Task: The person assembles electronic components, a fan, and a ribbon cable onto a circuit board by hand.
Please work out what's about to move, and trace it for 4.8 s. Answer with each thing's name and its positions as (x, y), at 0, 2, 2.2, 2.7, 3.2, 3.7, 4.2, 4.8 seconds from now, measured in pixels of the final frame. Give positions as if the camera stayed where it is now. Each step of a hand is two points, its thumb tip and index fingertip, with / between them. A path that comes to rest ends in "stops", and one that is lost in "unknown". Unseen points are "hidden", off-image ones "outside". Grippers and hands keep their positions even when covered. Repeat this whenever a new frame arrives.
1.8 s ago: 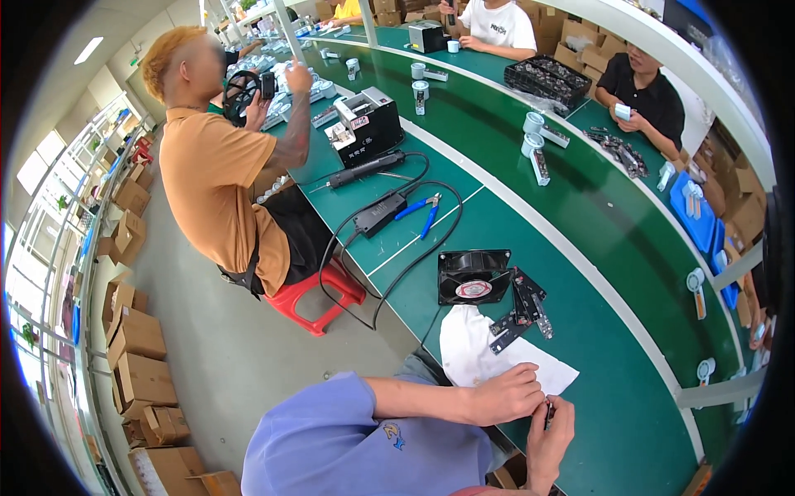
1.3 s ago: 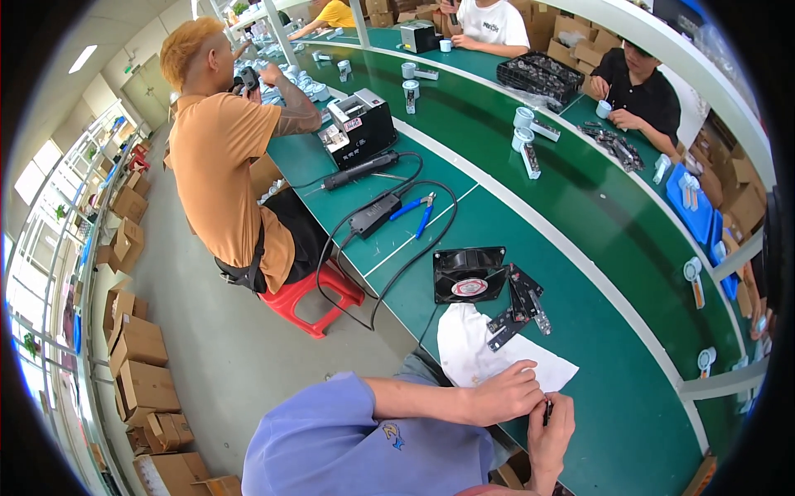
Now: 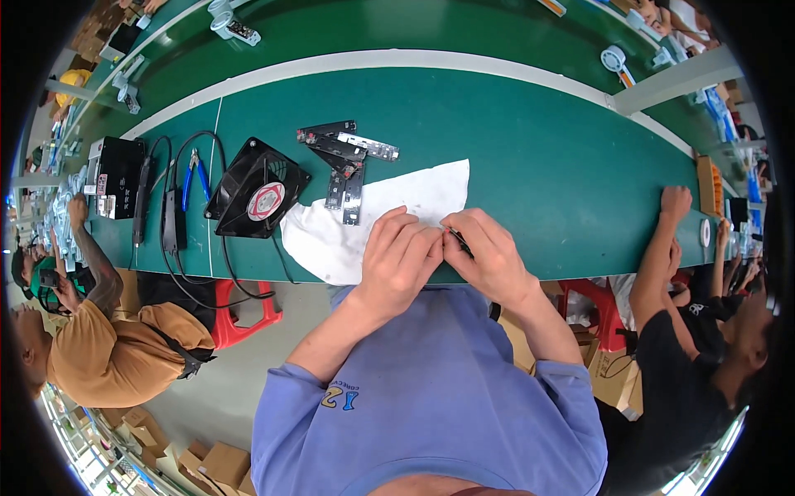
light blue handheld fan housing with orange battery: hidden (452, 240) (449, 235) (451, 235) (454, 236) (457, 237) (440, 227) (436, 232)
narrow black circuit board: (461, 242) (468, 246) (466, 238) (476, 243) (474, 239) (469, 228) (457, 229) (474, 243)
right hand: (448, 238)/(449, 220) (456, 251)/(453, 229) (457, 243)/(453, 223) (460, 239)/(463, 227) (460, 233)/(461, 222) (467, 243)/(468, 218) (457, 246)/(452, 224) (466, 251)/(465, 227)

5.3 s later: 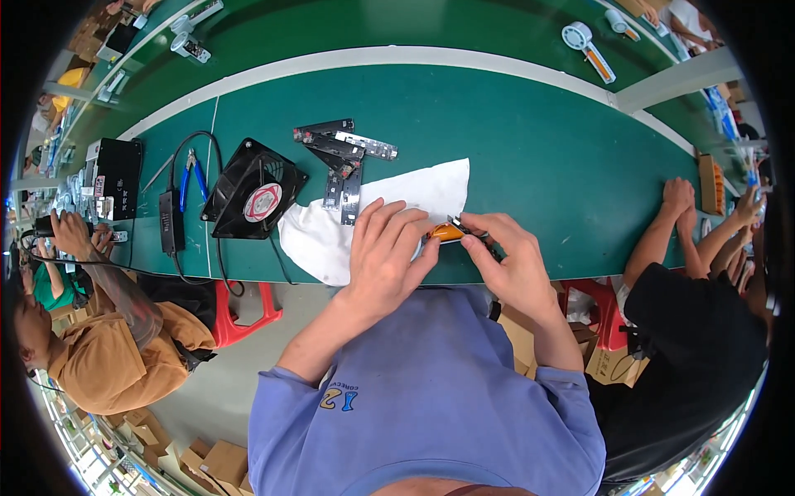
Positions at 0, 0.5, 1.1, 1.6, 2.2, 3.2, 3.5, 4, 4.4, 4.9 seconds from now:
light blue handheld fan housing with orange battery: (442, 233) (438, 234) (426, 237) (419, 241) (428, 243) (444, 0) outside outside stops
narrow black circuit board: (476, 237) (472, 239) (446, 237) (436, 236) (438, 242) (471, 9) outside (415, 5) stops
light blue handheld fan housing with orange battery: (588, 51) (588, 51) (588, 51) (588, 51) (588, 51) (588, 51) (588, 51) (561, 24) (461, 104) (409, 243)
left hand: (429, 241)/(430, 227) (425, 253)/(428, 241) (417, 260)/(424, 245) (421, 255)/(429, 220) (423, 255)/(429, 228) (427, 267)/(430, 250) (427, 266)/(430, 250) (424, 266)/(426, 253) (427, 261)/(422, 235) (405, 252)/(390, 207)
right hand: (468, 241)/(465, 218) (463, 246)/(463, 221) (456, 253)/(453, 232) (453, 254)/(444, 234) (445, 254)/(437, 237) (467, 51)/(463, 37) (446, 23)/(446, 13) (562, 61)/(567, 45) (499, 129)/(486, 114) (400, 156)/(399, 140)

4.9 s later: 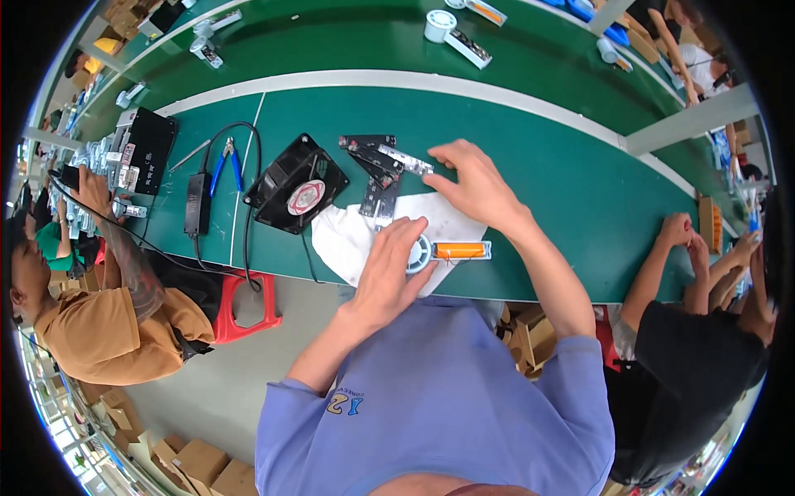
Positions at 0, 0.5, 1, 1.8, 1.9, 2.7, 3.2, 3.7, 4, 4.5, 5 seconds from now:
light blue handheld fan housing with orange battery: (441, 250) (451, 246) (456, 245) (451, 249) (452, 249) (463, 244) (458, 246) (463, 245) (462, 250) (476, 253) (456, 238)
narrow black circuit board: (406, 160) (478, 177) (501, 193) (505, 232) (508, 229) (518, 214) (472, 256) (472, 249) (473, 251) (492, 260) (465, 243)
left hand: (429, 264)/(424, 218) (436, 269)/(447, 251) (435, 264)/(444, 254) (436, 257)/(441, 242) (435, 255)/(439, 230) (442, 259)/(447, 254) (447, 261)/(451, 252) (457, 255)/(454, 247) (461, 253)/(455, 243) (469, 257)/(465, 248) (445, 249)/(446, 242)
right hand: (434, 176)/(433, 162) (498, 196)/(498, 188) (502, 204)/(502, 187) (477, 232)/(483, 239) (480, 229)/(485, 239) (507, 224)/(503, 213) (473, 262)/(460, 248) (472, 257)/(466, 240) (467, 252)/(467, 236) (478, 247)/(480, 242) (466, 250)/(460, 238)

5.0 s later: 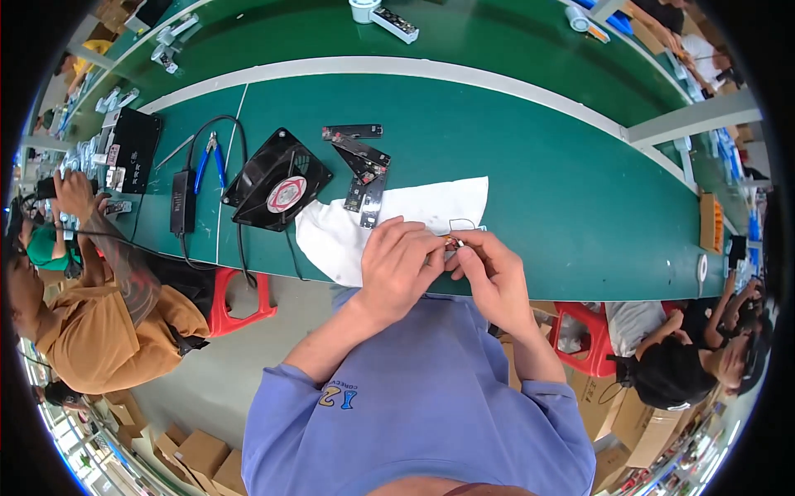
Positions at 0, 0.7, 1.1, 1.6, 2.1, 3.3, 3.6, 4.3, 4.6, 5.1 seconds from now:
light blue handheld fan housing with orange battery: (447, 239) (450, 240) (448, 239) (451, 241) (449, 242) (467, 234) (469, 236) (465, 243) (475, 241) (474, 253)
narrow black circuit board: (457, 246) (458, 249) (457, 247) (467, 263) (466, 260) (494, 236) (493, 228) (491, 218) (495, 218) (485, 224)
left hand: (437, 248)/(437, 242) (440, 251)/(440, 245) (436, 248)/(438, 241) (437, 255)/(442, 248) (439, 257)/(443, 250) (449, 262)/(458, 248) (443, 257)/(451, 242) (448, 256)/(461, 247) (460, 256)/(465, 249) (461, 258)/(459, 250)
right hand: (459, 251)/(452, 237) (458, 254)/(452, 239) (453, 257)/(452, 238) (449, 256)/(454, 241) (448, 256)/(452, 244) (477, 241)/(474, 228) (478, 230)/(473, 218) (475, 223)/(472, 213) (476, 218)/(470, 206) (474, 233)/(468, 213)

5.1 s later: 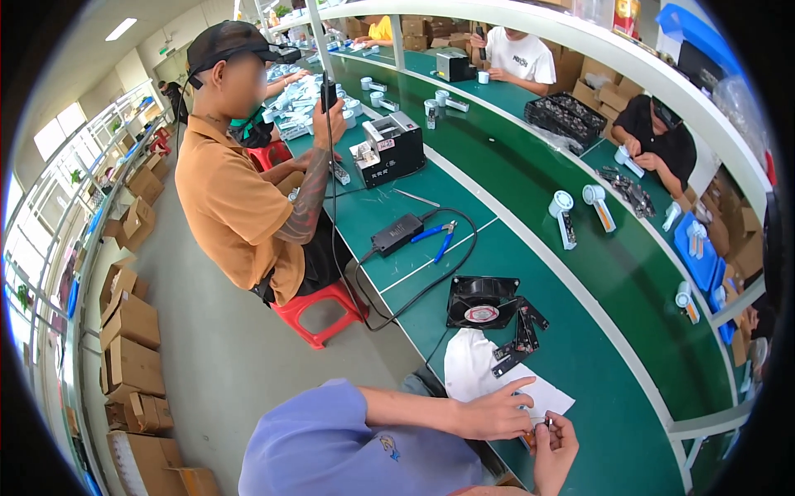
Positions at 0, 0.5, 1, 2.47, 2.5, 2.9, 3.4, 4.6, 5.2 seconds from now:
narrow black circuit board: (550, 425) (552, 426) (537, 423) (534, 430) (534, 430) (533, 438) (531, 437) (535, 440) (536, 444)
right hand: (541, 425)/(546, 412) (544, 426)/(549, 414) (541, 425)/(538, 413) (531, 433)/(538, 422) (531, 433)/(538, 422) (527, 433)/(539, 420) (526, 430)/(539, 420) (530, 435)/(540, 424) (529, 440)/(538, 433)

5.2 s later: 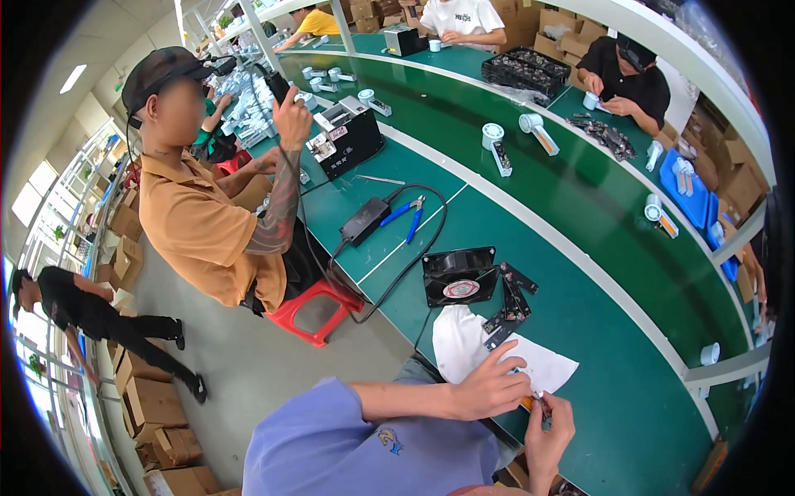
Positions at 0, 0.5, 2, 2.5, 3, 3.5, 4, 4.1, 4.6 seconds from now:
light blue handheld fan housing with orange battery: (528, 402) (517, 394) (509, 387) (505, 389) (504, 389) (503, 384) (568, 355) (593, 321) (626, 245)
narrow black circuit board: (544, 408) (537, 398) (527, 400) (520, 395) (519, 402) (518, 399) (579, 383) (605, 348) (631, 258)
left hand: (519, 399)/(528, 391) (504, 384)/(518, 381) (488, 391)/(505, 389) (498, 396)/(519, 383) (499, 395)/(516, 385) (502, 392)/(516, 383) (498, 400)/(520, 393) (497, 411)/(515, 401) (496, 408)/(509, 401)
right hand: (537, 405)/(544, 397) (530, 392)/(537, 383) (521, 408)/(531, 396) (516, 407)/(526, 395) (509, 402)/(521, 388) (507, 400)/(519, 384) (567, 378)/(578, 368) (596, 344)/(605, 336) (627, 257)/(634, 254)

